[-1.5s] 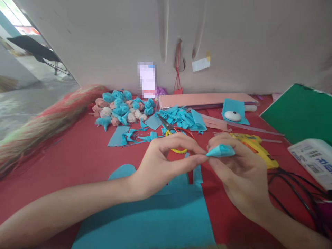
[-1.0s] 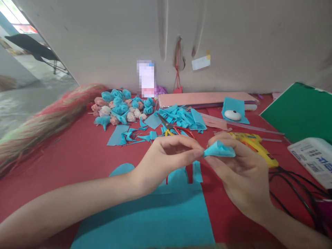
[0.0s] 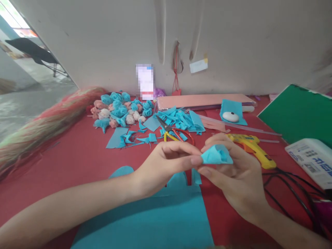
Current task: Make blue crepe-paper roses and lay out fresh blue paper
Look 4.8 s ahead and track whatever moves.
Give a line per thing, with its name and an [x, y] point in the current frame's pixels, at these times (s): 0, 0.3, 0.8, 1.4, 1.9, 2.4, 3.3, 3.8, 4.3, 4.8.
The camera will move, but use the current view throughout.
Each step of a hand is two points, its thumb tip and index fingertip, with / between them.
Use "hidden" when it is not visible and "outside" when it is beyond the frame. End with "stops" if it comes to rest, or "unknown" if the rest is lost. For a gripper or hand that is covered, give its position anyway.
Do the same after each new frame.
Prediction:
blue crepe-paper rose: [217, 156] [217, 160] [214, 173] [211, 155] [203, 146] [200, 145] [195, 150] [194, 154] [181, 181] [180, 184]
left hand: [201, 160]/[204, 160] [202, 162]/[206, 164] [201, 162]/[205, 157] [200, 162]/[206, 161] [200, 156]/[201, 157] [195, 155]/[197, 157] [198, 164]/[204, 159] [195, 177]/[206, 156] [186, 192]/[194, 193] [186, 181]/[192, 189]
right hand: [196, 166]/[207, 159] [199, 164]/[207, 162] [202, 163]/[203, 157] [198, 160]/[201, 156] [197, 158]/[200, 149] [196, 157]/[197, 152] [191, 165]/[194, 164] [191, 169]/[194, 170] [190, 197]/[195, 207] [198, 194]/[200, 181]

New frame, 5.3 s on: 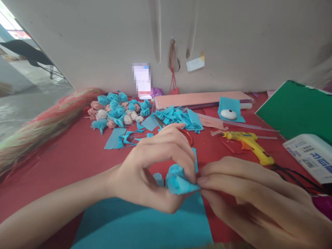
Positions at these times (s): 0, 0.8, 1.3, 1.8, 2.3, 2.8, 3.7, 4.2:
blue crepe-paper rose: [180, 181] [185, 160] [188, 159] [200, 142] [205, 205] [198, 208] [217, 152] [212, 145]
blue crepe-paper petal: [158, 180] hidden hidden [157, 179] [158, 168] [191, 163] [201, 154] [200, 149]
left hand: [186, 181]/[194, 190] [195, 167]/[194, 167] [195, 167]/[194, 164] [162, 175]/[165, 171] [162, 169]/[161, 169] [193, 170]/[190, 160] [194, 161]/[227, 152] [200, 159]/[211, 164]
right hand: [200, 186]/[194, 191] [195, 169]/[198, 168] [206, 163]/[201, 165] [198, 152]/[201, 148] [212, 178]/[207, 190] [205, 187]/[201, 192] [207, 165]/[215, 158] [206, 159]/[208, 159]

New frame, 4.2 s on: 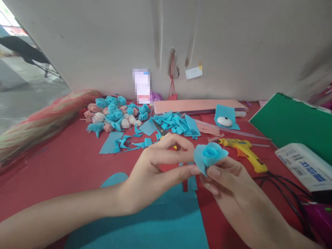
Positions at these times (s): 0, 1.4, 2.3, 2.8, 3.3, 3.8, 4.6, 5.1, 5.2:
blue crepe-paper rose: [212, 155] [197, 176] [198, 169] [199, 166] [212, 178] [211, 166] [201, 156] [203, 159] [203, 159]
blue crepe-paper petal: [200, 159] [200, 163] [209, 164] [210, 163] [209, 162] [205, 157] [195, 155] [199, 160] [198, 160]
left hand: [200, 169]/[211, 174] [204, 179]/[210, 182] [200, 175]/[210, 180] [202, 176]/[210, 179] [205, 176]/[223, 185] [200, 169]/[213, 173] [195, 161]/[201, 167] [200, 167]/[207, 173] [200, 167]/[205, 172]
right hand: [206, 169]/[208, 169] [199, 176]/[212, 181] [199, 184]/[206, 182] [207, 178]/[209, 184] [216, 168]/[206, 176] [219, 161]/[222, 170] [199, 173]/[206, 163] [205, 174]/[213, 160] [203, 175]/[212, 162]

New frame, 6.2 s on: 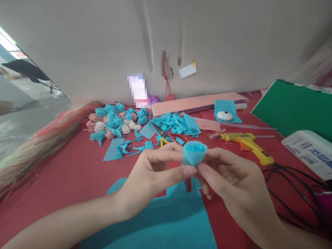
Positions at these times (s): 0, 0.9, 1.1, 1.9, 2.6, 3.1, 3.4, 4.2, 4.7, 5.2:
blue crepe-paper rose: [194, 153] [203, 168] [204, 169] [209, 168] [209, 161] [209, 164] [208, 169] [209, 160] [210, 161] [212, 170]
left hand: [192, 168]/[199, 167] [193, 173]/[210, 189] [194, 172]/[212, 184] [195, 174]/[197, 173] [195, 174]/[199, 170] [192, 172]/[196, 173] [191, 172]/[196, 177] [197, 176]/[196, 170] [194, 172]/[199, 172] [192, 176]/[198, 177]
right hand: [194, 166]/[195, 169] [191, 179]/[199, 176] [190, 179]/[196, 176] [192, 179]/[198, 176] [195, 173]/[200, 177] [193, 174]/[199, 179] [192, 176]/[196, 179] [194, 172]/[197, 173] [194, 173]/[196, 172] [193, 176]/[199, 182]

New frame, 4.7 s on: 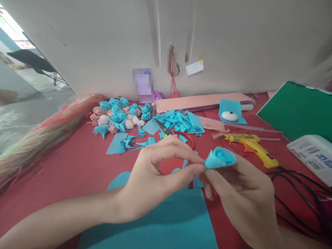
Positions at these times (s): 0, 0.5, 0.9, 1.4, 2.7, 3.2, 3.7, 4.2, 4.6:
blue crepe-paper rose: [219, 158] [222, 168] [223, 174] [226, 189] [238, 187] [234, 198] [212, 190] [208, 164] [208, 159]
left hand: [202, 169]/[208, 169] [200, 172]/[207, 173] [199, 172]/[206, 176] [201, 180]/[205, 183] [204, 181]/[218, 182] [208, 183]/[219, 192] [199, 167]/[203, 175] [194, 154]/[198, 158] [196, 154]/[200, 157]
right hand: [201, 170]/[205, 169] [201, 172]/[208, 178] [206, 175]/[210, 182] [207, 187]/[210, 197] [212, 178]/[212, 182] [206, 184]/[213, 192] [202, 174]/[205, 173] [200, 164]/[203, 161] [199, 163]/[203, 161]

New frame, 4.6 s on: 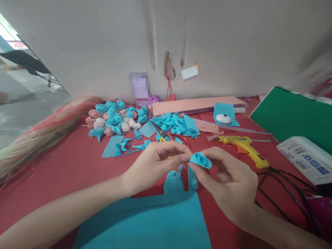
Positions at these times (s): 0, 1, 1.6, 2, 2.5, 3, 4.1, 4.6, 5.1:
blue crepe-paper rose: [200, 161] [182, 155] [186, 160] [184, 151] [181, 141] [188, 145] [170, 149] [156, 136] [160, 140]
left hand: [189, 157]/[193, 159] [177, 147]/[180, 151] [181, 152]/[183, 157] [182, 148]/[184, 151] [182, 145]/[184, 146] [186, 149]/[187, 153] [169, 149]/[170, 156] [151, 133]/[156, 138] [154, 140]/[157, 141]
right hand: [192, 165]/[195, 163] [185, 159]/[185, 152] [185, 159]/[185, 154] [183, 159]/[185, 152] [185, 156]/[188, 150] [184, 156]/[182, 156] [177, 117]/[173, 116] [147, 88]/[150, 86] unknown

